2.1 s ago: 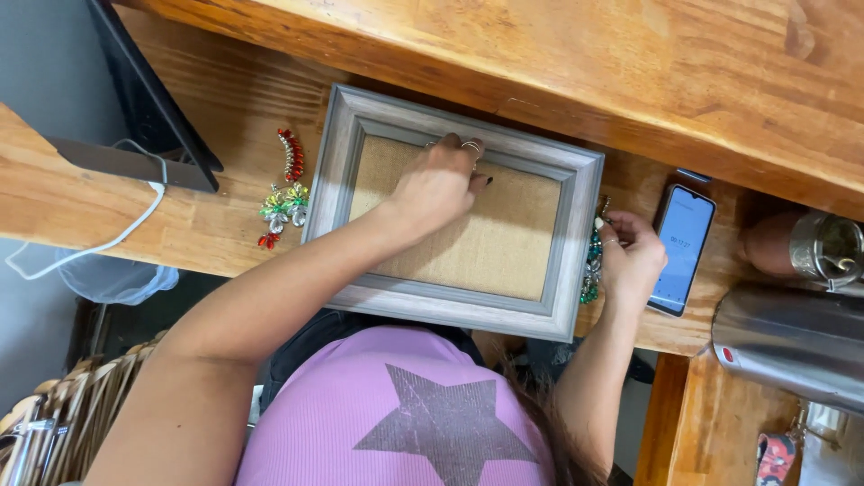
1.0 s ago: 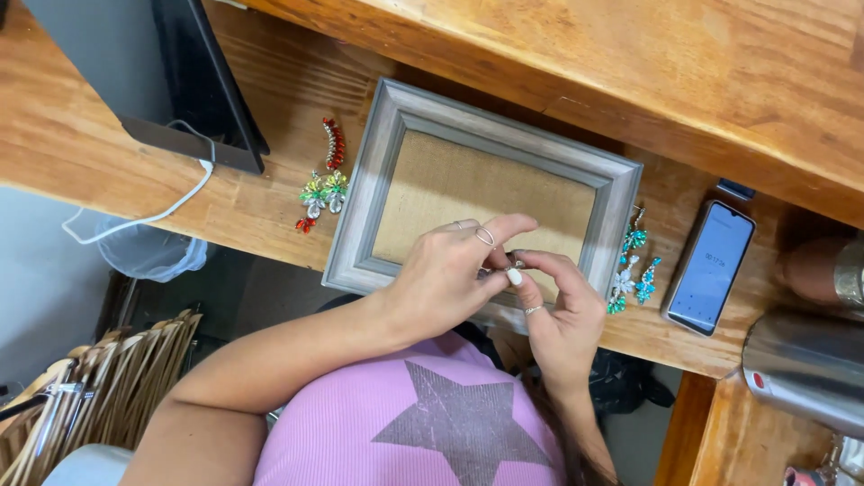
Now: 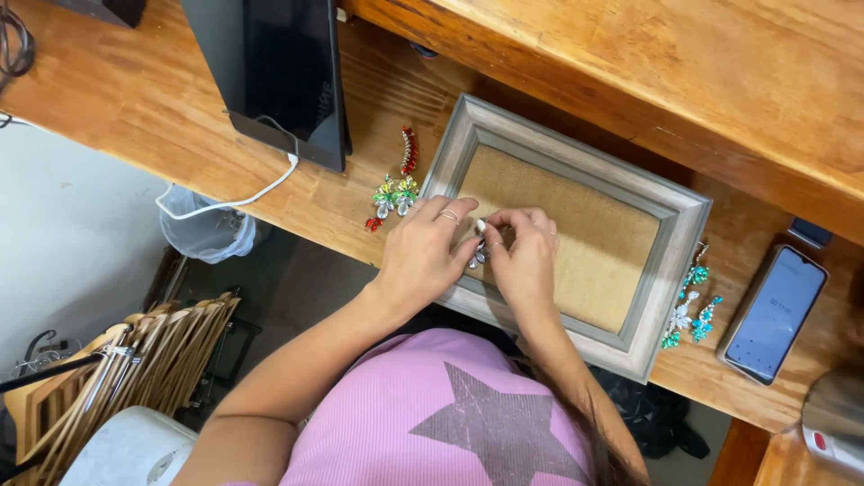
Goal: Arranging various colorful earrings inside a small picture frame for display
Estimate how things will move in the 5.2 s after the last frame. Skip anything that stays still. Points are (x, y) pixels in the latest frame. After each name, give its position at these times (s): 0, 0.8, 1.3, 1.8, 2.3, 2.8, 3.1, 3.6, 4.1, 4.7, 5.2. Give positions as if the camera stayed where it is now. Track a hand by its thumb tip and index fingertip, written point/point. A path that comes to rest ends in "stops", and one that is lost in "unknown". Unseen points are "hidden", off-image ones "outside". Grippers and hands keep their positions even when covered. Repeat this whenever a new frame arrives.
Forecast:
curved red crystal earring: (408, 151) (417, 132) (524, 259) (511, 256) stops
white crystal flower earring: (682, 315) (682, 315) (682, 315) (682, 315) (682, 315) (696, 324) (704, 329) (545, 276) (555, 276) stops
yellow-green crystal earring: (405, 194) (405, 194) (405, 194) (405, 194) (405, 194) (405, 194) (405, 194) (405, 194) (405, 194) (455, 189) (491, 185)
left hand: (473, 241)/(476, 206) (410, 145)/(411, 125) (524, 255)/(542, 237) (490, 231)/(505, 213) (485, 244)/(488, 232) (478, 251)/(478, 239) (462, 239)/(465, 227) (428, 224)/(429, 206) (396, 204)/(397, 177) (415, 161)/(417, 154) (492, 172)/(496, 164)
right hand: (485, 228)/(489, 226) (555, 269)/(561, 260) (525, 271)/(543, 252) (512, 269)/(523, 255) (702, 300)/(713, 301) (679, 304)/(687, 308) (734, 316)/(743, 322) (552, 258)/(556, 256) (584, 278)/(603, 268) (613, 299)/(625, 291) (634, 307)/(647, 303)

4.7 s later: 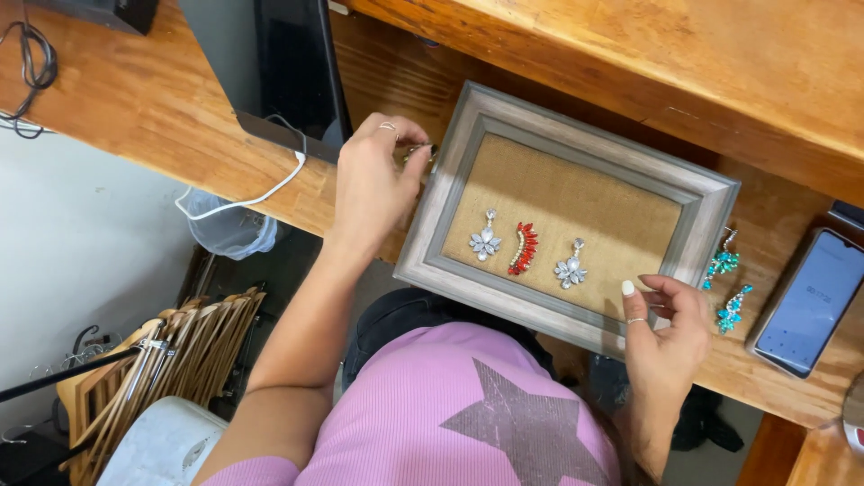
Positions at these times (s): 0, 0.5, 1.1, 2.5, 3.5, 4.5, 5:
yellow-green crystal earring: (468, 178) (505, 172) stops
yellow-green crystal earring: (400, 183) (400, 183) (400, 183) hidden (399, 183) (589, 199) (588, 200)
teal crystal drop earring: (711, 274) (711, 274) (711, 274) (587, 205) (551, 191) stops
left hand: (423, 151)/(424, 144) (505, 159)/(509, 151) (493, 200)/(509, 181) (416, 189)/(427, 167) (396, 193)/(394, 169) (586, 189)/(590, 181) (588, 186)/(601, 164)
right hand: (634, 289)/(647, 280) (657, 297)/(672, 292) (746, 286)/(754, 283) (605, 183)/(608, 171) (627, 241)/(642, 222) (722, 289)/(738, 285) (701, 320)/(711, 321)

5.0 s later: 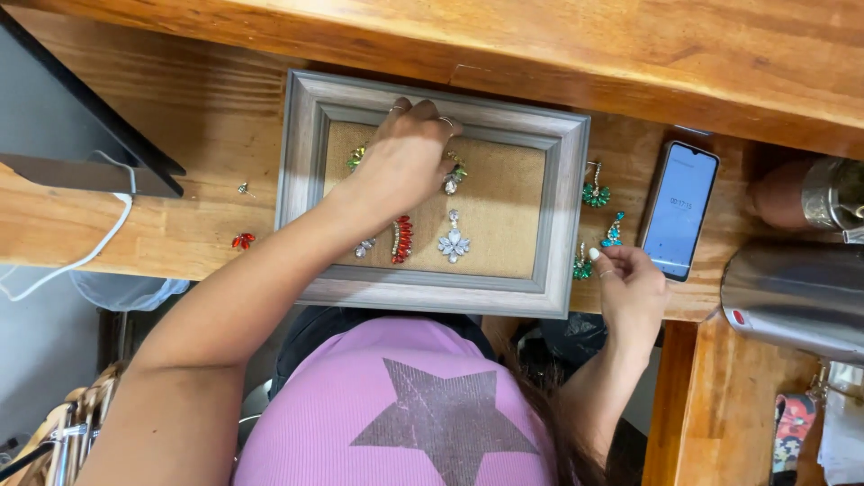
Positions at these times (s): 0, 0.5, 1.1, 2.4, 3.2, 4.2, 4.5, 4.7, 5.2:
green crystal fan earring: (582, 267) (577, 269) (578, 264) (493, 247) stops
left hand: (449, 161)/(456, 136) (429, 233)/(438, 220) (369, 241)/(373, 231) (234, 216)/(226, 199) (244, 195)/(247, 197) (375, 205)/(377, 195) (286, 225)/(282, 223) (233, 242)/(226, 219) (252, 243)/(238, 223)
right hand: (595, 256)/(604, 255) (591, 256)/(594, 258) (590, 256)/(594, 256) (505, 238)/(526, 209) (544, 255)/(558, 242) (586, 257)/(602, 249) (645, 214)/(643, 207) (624, 173)/(622, 169) (639, 169)/(644, 165)

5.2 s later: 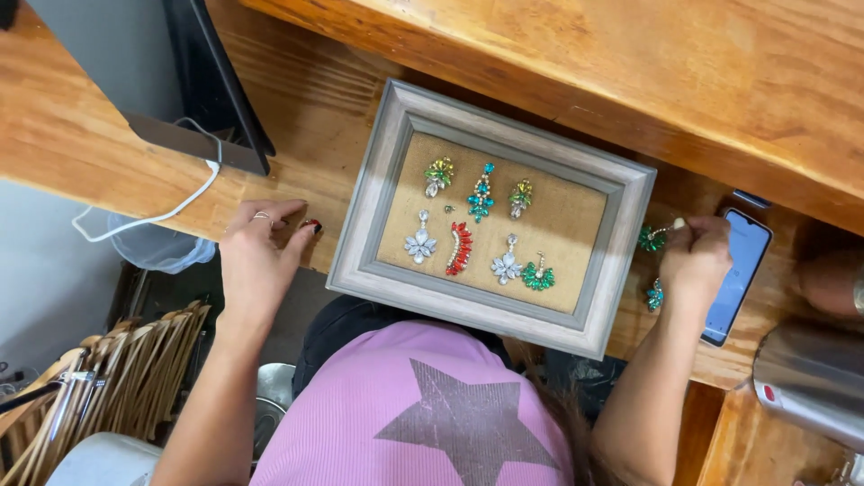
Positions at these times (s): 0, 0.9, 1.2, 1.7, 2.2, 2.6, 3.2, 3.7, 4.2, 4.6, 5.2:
teal crystal drop earring: (655, 294) (655, 294) (655, 294) (655, 294) (655, 294) (655, 294) (654, 290) (656, 306) (569, 292) stops
green crystal fan earring: (652, 239) (558, 213) stops
small red crystal earring: (311, 225) (311, 233) (416, 242) (505, 269) (573, 258) (569, 249) stops
left hand: (309, 229)/(300, 207) (333, 222)/(340, 214) (406, 248)/(408, 214) (491, 270)/(501, 234) (497, 273)/(509, 227) (457, 263)/(461, 239) (430, 255)/(436, 231) (424, 252)/(428, 229) (411, 246)/(415, 222) (405, 232)/(410, 219) (423, 225)/(424, 213)
right hand: (687, 227)/(692, 225) (573, 190)/(575, 184) (580, 207)/(589, 187) (540, 270)/(527, 259) (585, 263)/(588, 260) (577, 251)/(581, 249) (666, 272)/(683, 274) (666, 291)/(682, 290) (577, 278)/(581, 272) (586, 275)/(607, 268) (613, 311)/(618, 314)

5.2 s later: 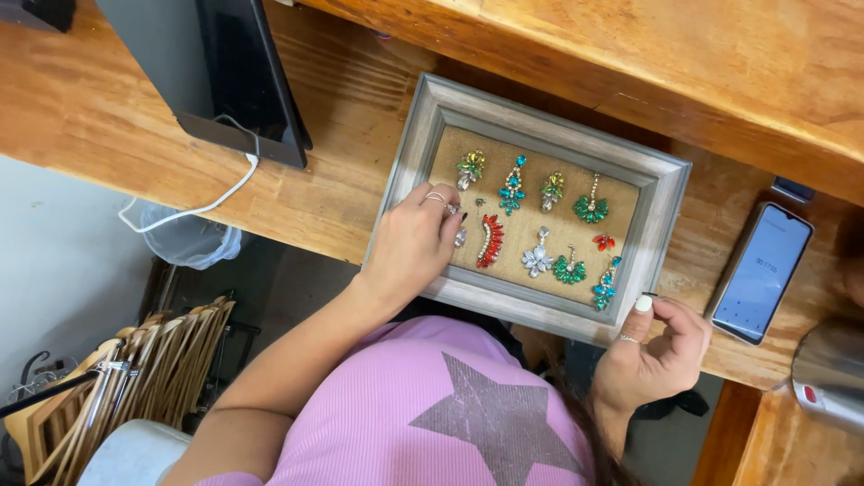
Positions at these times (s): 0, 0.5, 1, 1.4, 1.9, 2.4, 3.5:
white crystal flower earring: (458, 232) (352, 214) (368, 211) stops
teal crystal drop earring: (606, 283) (606, 283) (606, 283) (601, 281) (670, 289) (654, 284) (662, 278)
left hand: (454, 216)/(455, 204) (344, 191)/(349, 181) (361, 190)/(361, 178) (392, 196)/(398, 180) (498, 250)/(495, 213) (488, 244)/(495, 224) (368, 138)/(380, 125)
right hand: (649, 302)/(653, 305) (639, 292)/(644, 293) (655, 290)/(662, 295) (607, 271)/(620, 272) (675, 283)/(690, 287) (667, 271)/(671, 271) (569, 258)/(573, 252)

